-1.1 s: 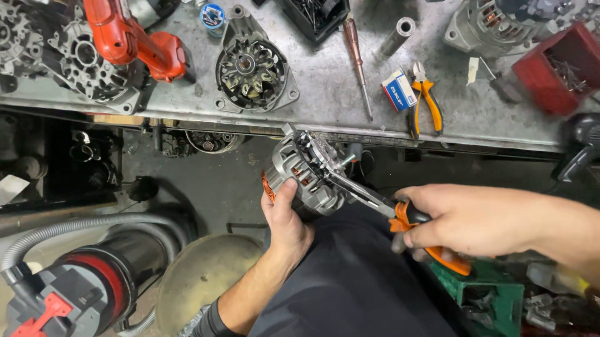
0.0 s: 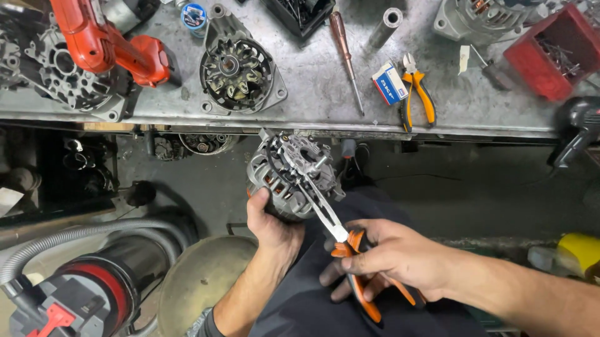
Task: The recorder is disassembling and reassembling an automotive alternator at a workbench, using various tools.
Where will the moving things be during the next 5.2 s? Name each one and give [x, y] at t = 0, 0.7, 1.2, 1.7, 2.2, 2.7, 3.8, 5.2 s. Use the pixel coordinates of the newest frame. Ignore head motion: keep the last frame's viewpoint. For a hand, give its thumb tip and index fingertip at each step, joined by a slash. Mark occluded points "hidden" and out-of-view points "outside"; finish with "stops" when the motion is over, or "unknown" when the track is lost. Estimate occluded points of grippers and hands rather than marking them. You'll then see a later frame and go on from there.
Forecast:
alternator half with copper stator windings: [291, 176] [295, 177] [296, 177] [292, 176] [287, 176] [283, 173] [294, 167] [290, 159]
orange-handled long-nose pliers: [345, 242] [345, 245] [345, 245] [352, 239] [360, 228] [413, 192] [429, 87] [429, 87]
black-handled screwdriver: [493, 72] [493, 72] [493, 72] [493, 72] [493, 72] [493, 72] [446, 174] hidden
left hand: [263, 189]/[277, 164] [266, 191]/[282, 166] [270, 190]/[284, 166] [274, 190]/[277, 171] [285, 191]/[277, 174] [277, 185]/[267, 173] [288, 174]/[284, 160] [291, 167]/[285, 155]
right hand: [345, 262]/[332, 250] [358, 273]/[329, 254] [372, 279]/[332, 257] [364, 258]/[345, 247] [384, 252]/[358, 237] [436, 202]/[422, 192] [457, 182]/[475, 164] [336, 225]/[335, 202]

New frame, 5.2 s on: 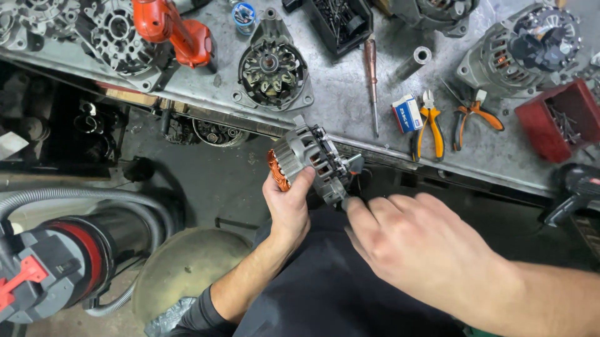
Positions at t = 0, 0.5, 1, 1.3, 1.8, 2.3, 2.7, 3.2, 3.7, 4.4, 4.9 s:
alternator half with copper stator windings: [309, 161] [314, 162] [313, 162] [314, 162] [314, 163] [316, 164] [322, 169] [326, 169] [337, 177] [310, 185] [307, 193]
black-handled screwdriver: hidden [382, 206] [374, 197] [352, 195] [357, 198] [362, 202] [357, 191] [387, 181] [375, 160] [457, 160] [588, 169]
left hand: [309, 170]/[304, 156] [314, 170]/[309, 156] [313, 170]/[310, 156] [315, 170]/[311, 157] [313, 170]/[310, 156] [313, 171]/[311, 157] [327, 179]/[324, 166] [333, 187]/[328, 172] [348, 202]/[344, 185] [282, 183]/[298, 168] [273, 194]/[289, 174]
right hand: [365, 237]/[366, 213] [387, 228]/[392, 196] [372, 214]/[376, 188] [350, 215]/[366, 192] [365, 234]/[354, 206] [368, 216]/[373, 193] [357, 206]/[359, 187] [378, 195]/[381, 172] [364, 180]/[363, 167] [427, 180]/[427, 154] [539, 181]/[555, 171]

